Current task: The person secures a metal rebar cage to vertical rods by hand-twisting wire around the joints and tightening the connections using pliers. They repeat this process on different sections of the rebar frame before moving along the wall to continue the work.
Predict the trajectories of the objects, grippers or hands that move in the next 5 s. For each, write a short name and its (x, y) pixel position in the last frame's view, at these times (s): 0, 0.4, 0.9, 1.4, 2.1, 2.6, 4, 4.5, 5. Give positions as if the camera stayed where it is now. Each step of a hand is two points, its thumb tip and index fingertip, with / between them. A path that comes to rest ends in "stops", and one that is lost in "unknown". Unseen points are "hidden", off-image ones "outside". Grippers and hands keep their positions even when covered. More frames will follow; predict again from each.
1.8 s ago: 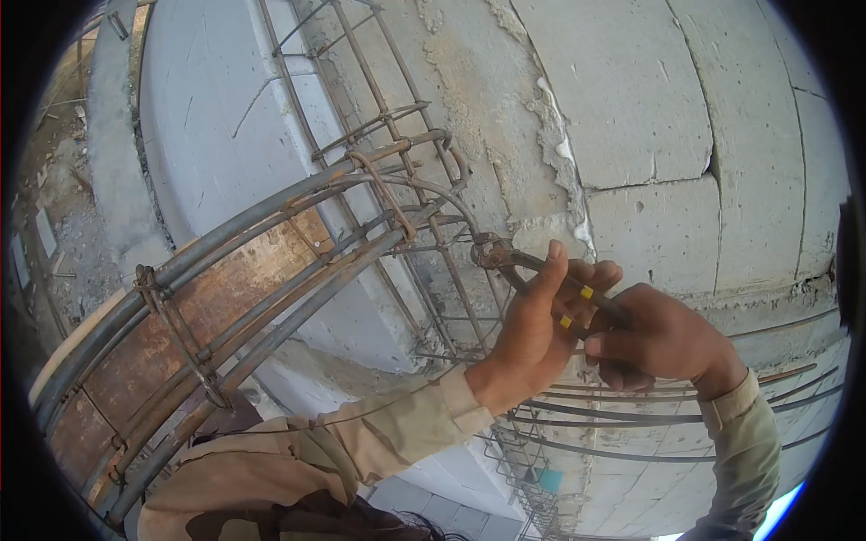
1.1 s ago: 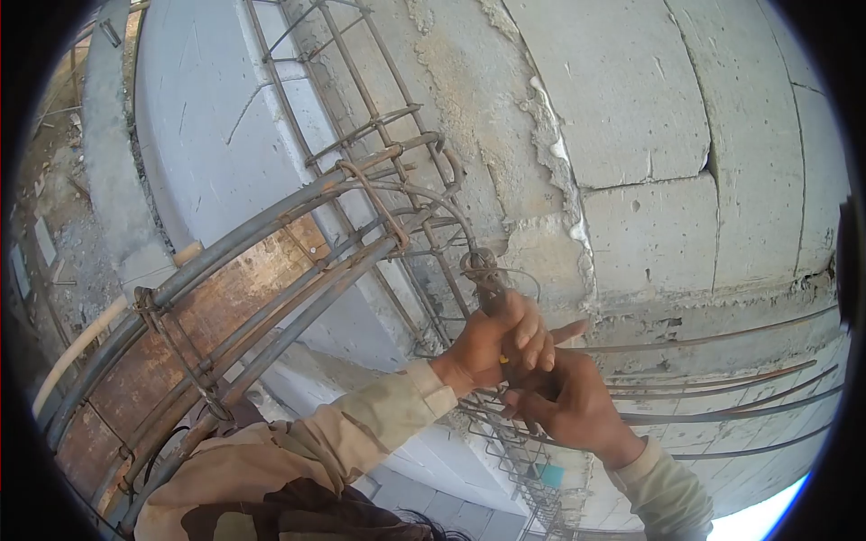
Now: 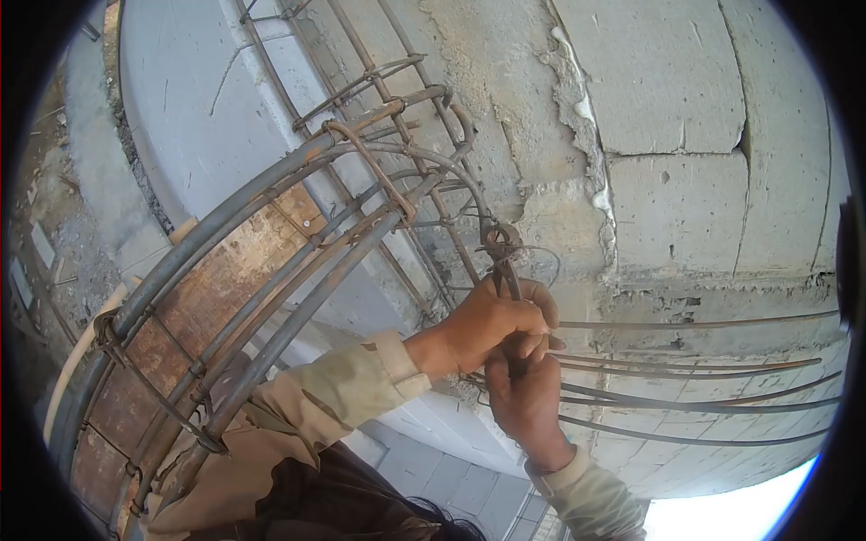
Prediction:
steel pliers with black and yellow handles: (507, 288) (525, 300) (578, 301) (601, 275) (593, 267) (581, 309) (605, 318) (517, 410) (419, 407)
piece of thin tie wire: (548, 257) (533, 259) (516, 225) (526, 218) (541, 210) (514, 294) (516, 250) (496, 362) (465, 443)
left hand: (544, 319)/(551, 321) (560, 294)/(554, 307) (569, 217)/(566, 276) (569, 226)/(577, 230) (548, 221)/(586, 234) (561, 218)/(560, 275) (513, 252)/(532, 259) (489, 381)/(483, 373) (442, 425)/(438, 431)
right hand: (492, 356)/(499, 359) (538, 353)/(544, 354) (615, 367)/(627, 349) (647, 300)/(656, 286) (627, 311)/(631, 295) (599, 385)/(594, 379) (644, 357)/(639, 358) (501, 456)/(469, 435) (410, 443)/(397, 432)

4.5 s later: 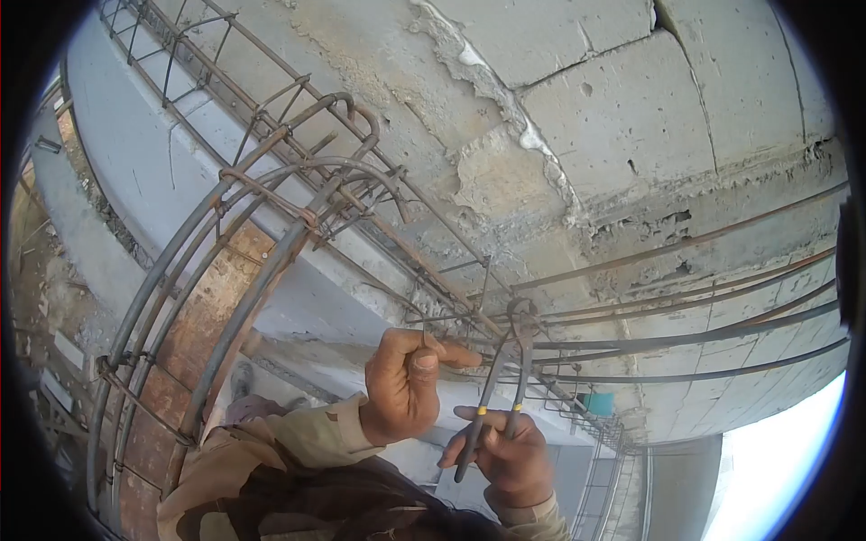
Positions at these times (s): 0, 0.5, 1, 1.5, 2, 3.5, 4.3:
steel pliers with black and yellow handles: (502, 383) (436, 401) (361, 458) (382, 484) (434, 467) (376, 470) (432, 452)
piece of thin tie wire: (440, 337) (462, 427) (355, 452) (261, 460) outside (360, 514) hidden
left hand: (432, 357)/(434, 351) (421, 412)/(423, 419) (291, 515)/(302, 518) (255, 461)/(268, 473) outside (397, 510)/(389, 500) (191, 485)/(190, 479)
right hand: (492, 434)/(458, 417) (436, 438)/(420, 430) (393, 452)/(370, 457) (405, 474)/(383, 474) (440, 492)/(436, 503) (411, 484)/(405, 497) (454, 462)/(451, 472)

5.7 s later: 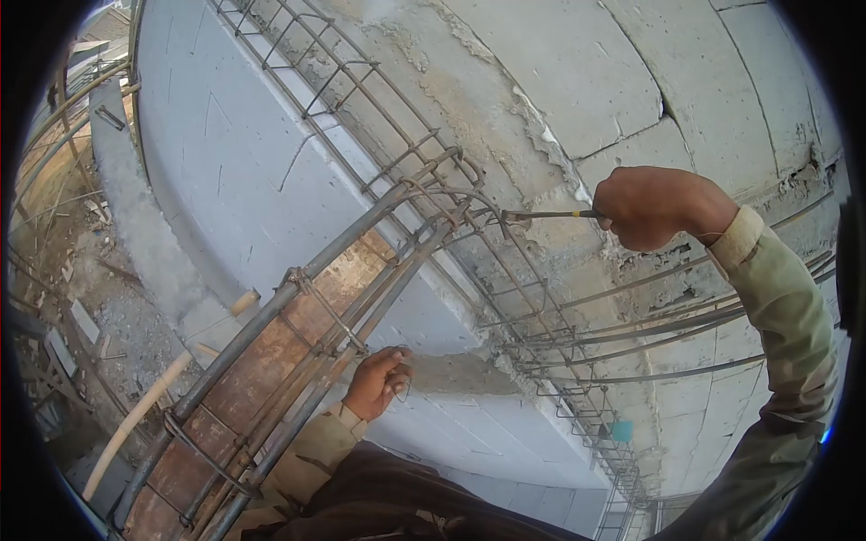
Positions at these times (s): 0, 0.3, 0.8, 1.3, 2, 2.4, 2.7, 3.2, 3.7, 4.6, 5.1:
steel pliers with black and yellow handles: (558, 214) (554, 218) (544, 216) (562, 236) (554, 259) (555, 222) (571, 233) (563, 245) (544, 245) (568, 242) (563, 256)
piece of thin tie wire: (403, 385) (403, 390) (400, 381) (440, 366) (512, 333) (583, 178) (583, 189) (591, 230) (589, 229) (583, 215) (560, 257)
left hand: (397, 355)/(408, 355) (399, 360)/(409, 360) (395, 358)/(405, 358) (379, 353)/(389, 354) (512, 319)/(520, 300) (565, 192)/(585, 204) (568, 201)/(582, 211) (569, 225)/(580, 240) (553, 221)/(577, 239) (570, 209)/(582, 227) (564, 226)/(566, 244)
right hand: (634, 223)/(623, 228) (630, 228)/(625, 232) (604, 228)/(613, 226) (594, 274)/(610, 278) (579, 293)/(584, 285) (602, 232)/(600, 206) (623, 258)/(618, 231) (585, 290)/(599, 296) (595, 284)/(595, 266) (605, 278)/(600, 267) (596, 292)/(602, 289)

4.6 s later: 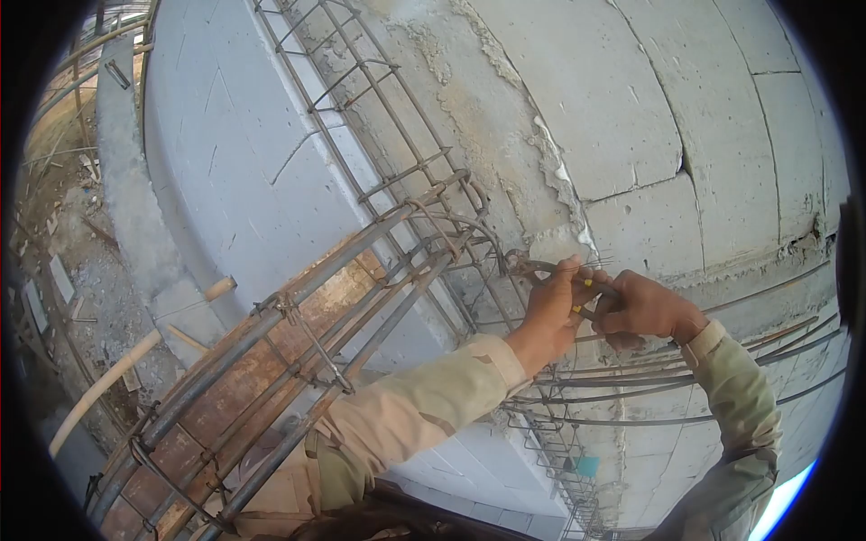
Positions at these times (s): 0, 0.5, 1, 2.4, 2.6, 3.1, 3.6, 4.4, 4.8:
steel pliers with black and yellow handles: (568, 288) (565, 302) (573, 305) (567, 311) (578, 278) (580, 303) (584, 317) (594, 269) (594, 316)
piece of thin tie wire: (587, 262) (558, 302) (561, 264) (561, 264) (563, 245) (559, 288) (559, 276) (575, 244) (569, 279)
left hand: (576, 255)/(584, 274) (568, 272)/(565, 288) (546, 257)/(558, 273) (545, 256)/(557, 276) (548, 236)/(564, 263) (546, 252)/(564, 277) (547, 260)/(556, 274) (564, 231)/(577, 246) (571, 277)/(579, 276)
right hand: (602, 331)/(597, 318) (588, 340)/(594, 338) (601, 350)/(606, 339) (593, 349)/(597, 346) (614, 325)/(621, 320) (603, 329)/(606, 319) (585, 362)/(601, 345) (619, 265)/(618, 245) (600, 357)/(597, 329)

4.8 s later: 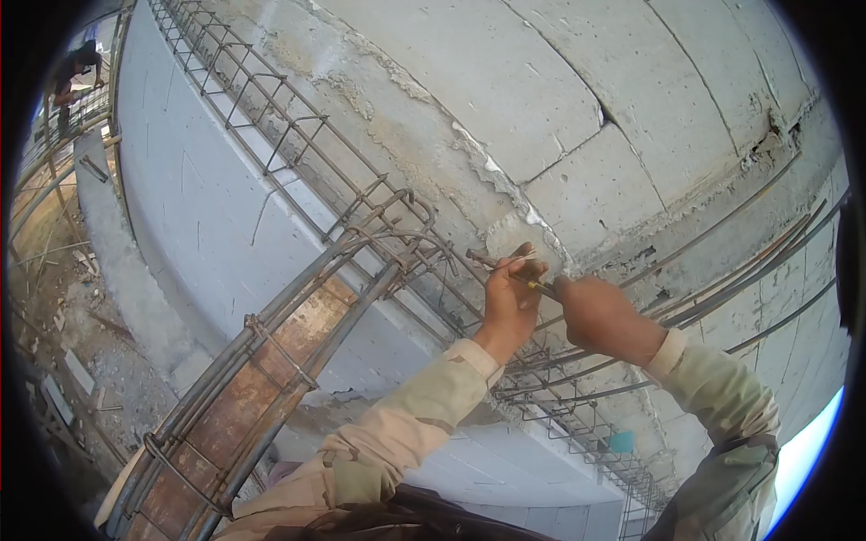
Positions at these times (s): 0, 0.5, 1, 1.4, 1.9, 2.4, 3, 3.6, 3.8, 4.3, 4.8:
steel pliers with black and yellow handles: (528, 281) (412, 443) (521, 479) (567, 478) (463, 448) (388, 388) (321, 460) (239, 400) (223, 421) stops
piece of thin tie wire: (518, 258) (442, 441) hidden hidden hidden hidden hidden hidden outside outside outside
left hand: (519, 256)/(528, 254) (455, 445)/(451, 436) (339, 453)/(344, 451) (380, 449)/(379, 447) (355, 442)/(356, 460) (290, 523)/(296, 521) outside outside outside outside outside
right hand: (570, 324)/(561, 298) (445, 464)/(444, 453) (540, 489)/(544, 473) (604, 482)/(588, 465) (504, 473)/(491, 472) (444, 447)/(427, 443) (329, 475)/(330, 478) (256, 432)/(249, 404) (269, 457)/(259, 439) outside (392, 530)/(389, 531)

